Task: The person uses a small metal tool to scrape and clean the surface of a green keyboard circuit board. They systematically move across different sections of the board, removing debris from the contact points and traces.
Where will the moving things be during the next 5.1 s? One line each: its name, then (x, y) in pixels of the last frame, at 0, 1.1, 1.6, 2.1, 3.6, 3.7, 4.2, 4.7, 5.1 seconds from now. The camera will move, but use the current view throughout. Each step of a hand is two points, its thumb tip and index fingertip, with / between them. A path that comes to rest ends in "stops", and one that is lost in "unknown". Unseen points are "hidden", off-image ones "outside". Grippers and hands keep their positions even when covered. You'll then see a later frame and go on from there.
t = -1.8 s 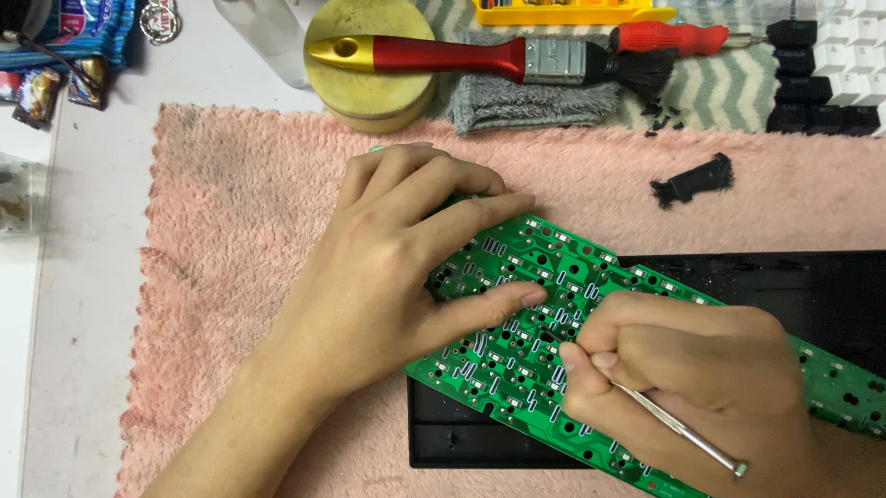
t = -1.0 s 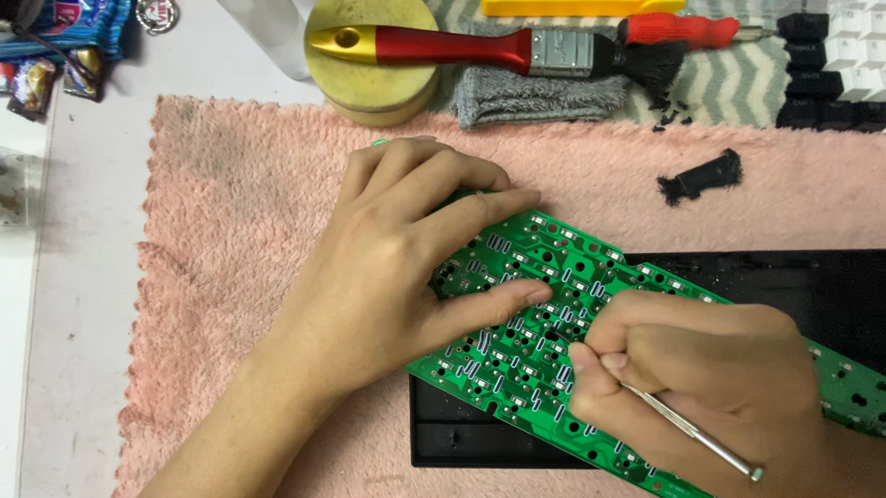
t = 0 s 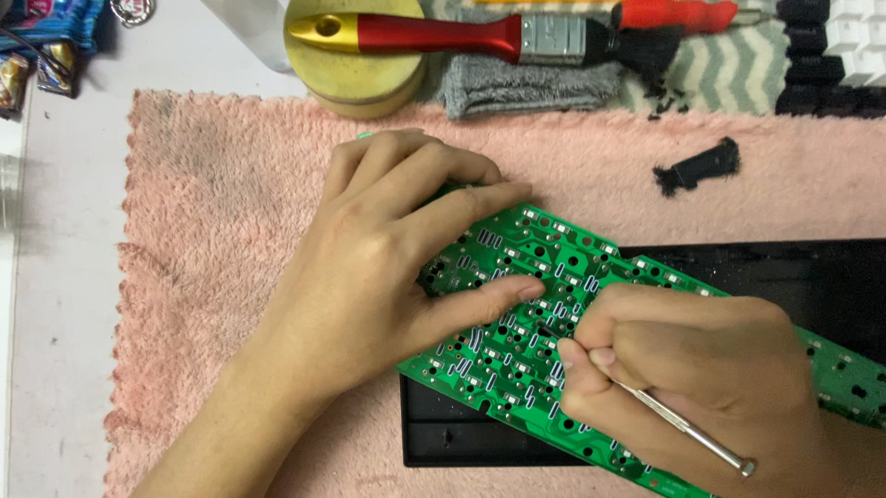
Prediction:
small silver precision screwdriver: (655, 404) (658, 406) (654, 409) (656, 409) (657, 408) (655, 407) (661, 409) (660, 414) (688, 389)
right hand: (572, 344)/(653, 373) (575, 343)/(667, 373) (573, 345)/(643, 374) (572, 348)/(659, 378) (573, 346)/(658, 383) (578, 345)/(653, 372) (583, 345)/(650, 378) (588, 341)/(659, 380) (589, 338)/(681, 394)

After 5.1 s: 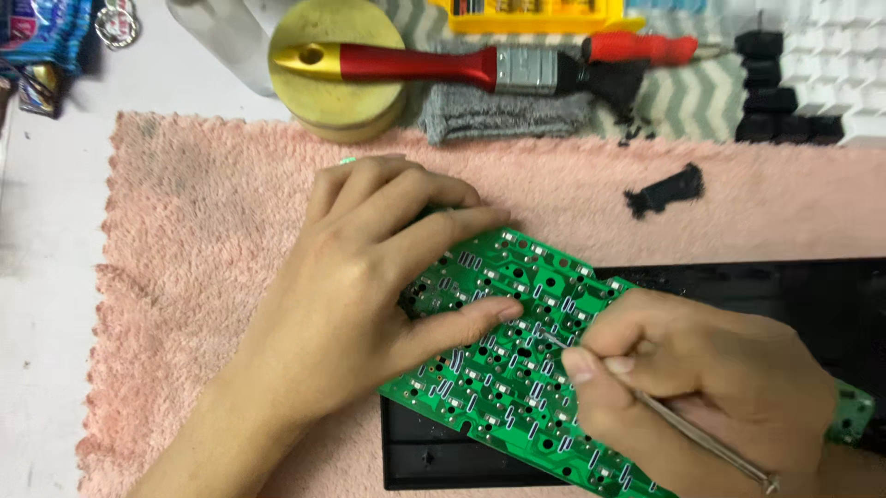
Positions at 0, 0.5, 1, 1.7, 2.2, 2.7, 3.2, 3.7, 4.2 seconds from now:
green keyboard circuit board: (573, 364) (592, 376) (565, 442) (549, 473) (556, 479) (582, 471) (598, 448) (588, 379) (600, 358)
small silver precision screwdriver: (658, 407) outside (815, 206) outside outside (822, 282) outside (714, 380) (682, 407)
small black cloth scrap: (664, 191) (664, 191) (676, 196) (594, 393) (560, 435) (679, 233) (655, 173) stops
left hand: (515, 313)/(506, 217) (519, 323)/(508, 225) (543, 389)/(531, 286) outside/(513, 373) outside/(512, 364) outside/(529, 371) outside/(527, 349) (462, 467)/(508, 286) (509, 377)/(493, 241)
right hand: (564, 357)/(651, 412) (805, 181)/(747, 176) (683, 222)/(809, 253) outside outside (685, 264)/(809, 369) outside/(884, 263) (627, 366)/(671, 372) (583, 379)/(656, 393)

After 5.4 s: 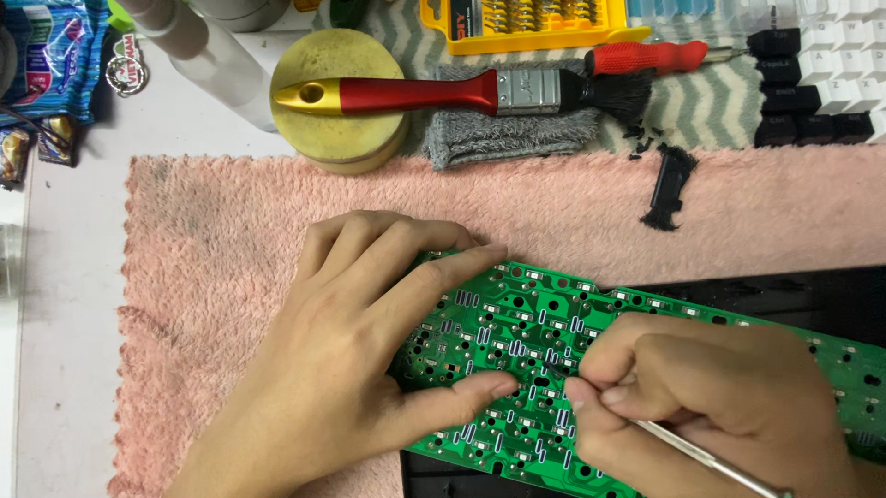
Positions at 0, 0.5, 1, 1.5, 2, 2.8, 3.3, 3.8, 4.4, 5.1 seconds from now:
green keyboard circuit board: (581, 385) (576, 376) (577, 377) (578, 378) (575, 379) (588, 383) (591, 384) (596, 382) (607, 382) (609, 391)
small silver precision screwdriver: (664, 434) (650, 425) (655, 423) (656, 421) (648, 419) (675, 427) (681, 427) (673, 423) (696, 435) (695, 448)
right hand: (566, 382)/(659, 419) (569, 371)/(654, 409) (570, 365)/(663, 410) (562, 365)/(653, 413) (560, 380)/(638, 409) (591, 383)/(697, 420) (583, 380)/(678, 416) (584, 374)/(691, 410) (597, 380)/(713, 409) (595, 390)/(710, 429)

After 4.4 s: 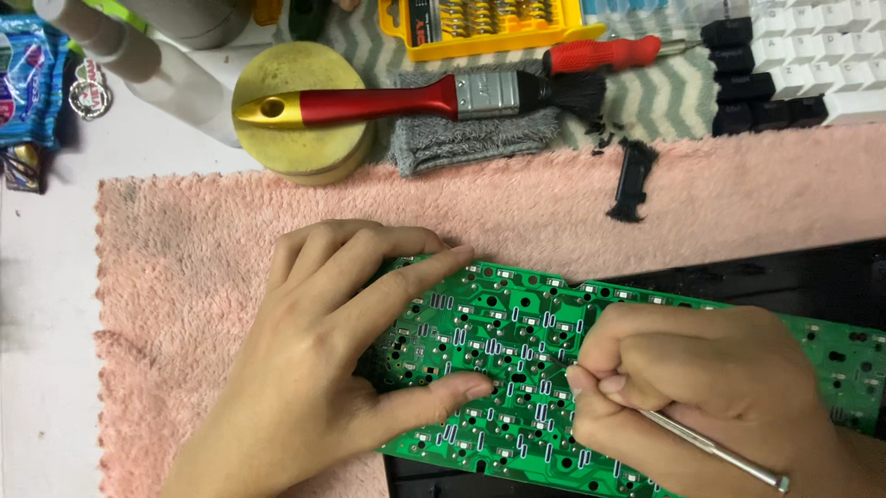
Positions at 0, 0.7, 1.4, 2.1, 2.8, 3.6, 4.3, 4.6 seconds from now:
green keyboard circuit board: (573, 376) (576, 384) (555, 386) stops
small silver precision screwdriver: (664, 422) (663, 434) (645, 443) stops
right hand: (572, 374)/(678, 395) (569, 383)/(674, 415) (568, 379)/(631, 423) (566, 376)/(639, 421) (562, 373)/(643, 423) stops

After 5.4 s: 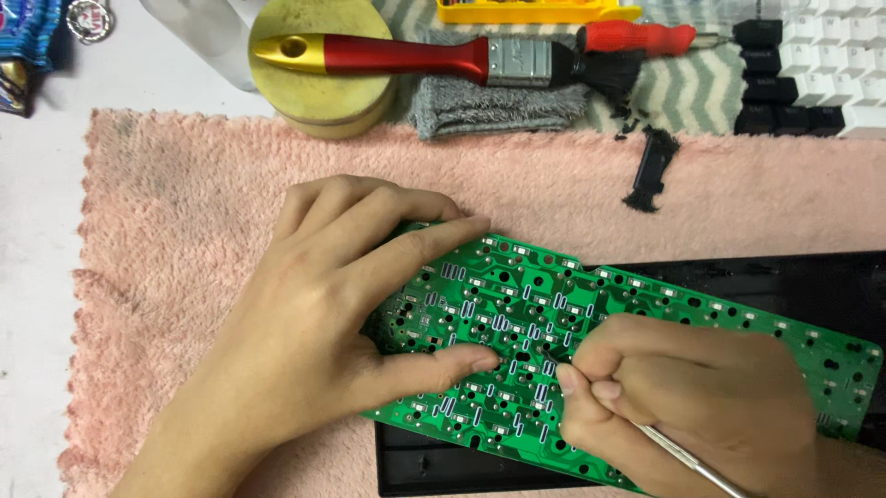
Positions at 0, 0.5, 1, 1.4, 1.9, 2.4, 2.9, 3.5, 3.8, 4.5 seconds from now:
green keyboard circuit board: (568, 362) (567, 363) (565, 362) (564, 362) (564, 360) (564, 362) (561, 363) (557, 399) (551, 377) (536, 360)
small silver precision screwdriver: (645, 430) (644, 432) (642, 432) (644, 435) (639, 433) (638, 432) (695, 401) (663, 304) (694, 275) (715, 396)
left hand: (494, 366)/(488, 227) (494, 366)/(488, 227) (493, 365)/(488, 227) (494, 364)/(484, 229) (497, 361)/(488, 227) (495, 361)/(486, 231) (494, 366)/(481, 231) outside/(558, 433) (573, 458)/(583, 432) (576, 443)/(574, 416)
right hand: (570, 358)/(652, 412) (574, 353)/(641, 416) (575, 353)/(634, 417) (582, 356)/(641, 412) (574, 361)/(642, 414) (568, 356)/(629, 413) (601, 345)/(624, 377) (603, 310)/(589, 272) (629, 294)/(593, 282) (632, 385)/(664, 368)

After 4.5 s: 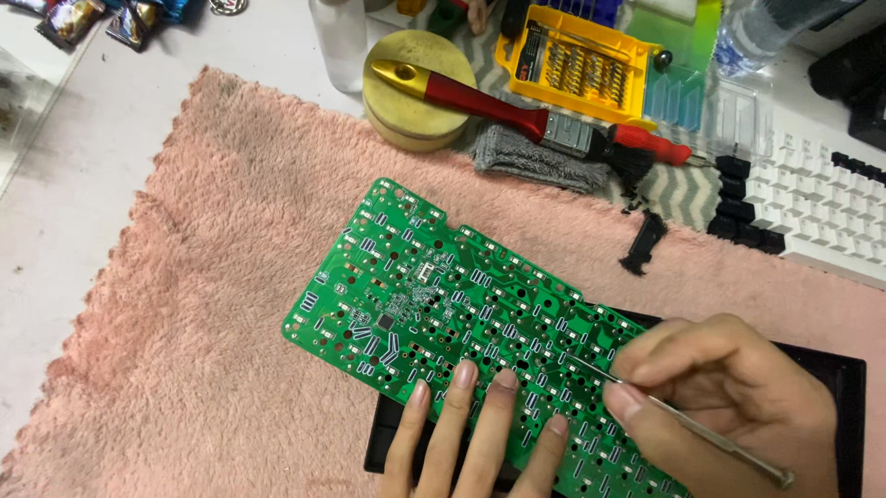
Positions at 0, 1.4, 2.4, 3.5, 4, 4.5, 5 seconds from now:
green keyboard circuit board: (533, 367) (549, 365) (549, 362) (555, 365) stops
small silver precision screwdriver: (676, 415) (628, 434) (627, 445) (630, 446) (636, 440) stops
left hand: (554, 445)/(559, 416) (564, 444)/(563, 409) (588, 483)/(563, 414) (591, 493)/(560, 414) outside/(564, 413) stops
right hand: (609, 401)/(640, 386) (574, 396)/(653, 439) (574, 401)/(621, 445) (569, 400)/(629, 446) (578, 392)/(619, 441) (580, 391)/(637, 446) (576, 393)/(638, 445)

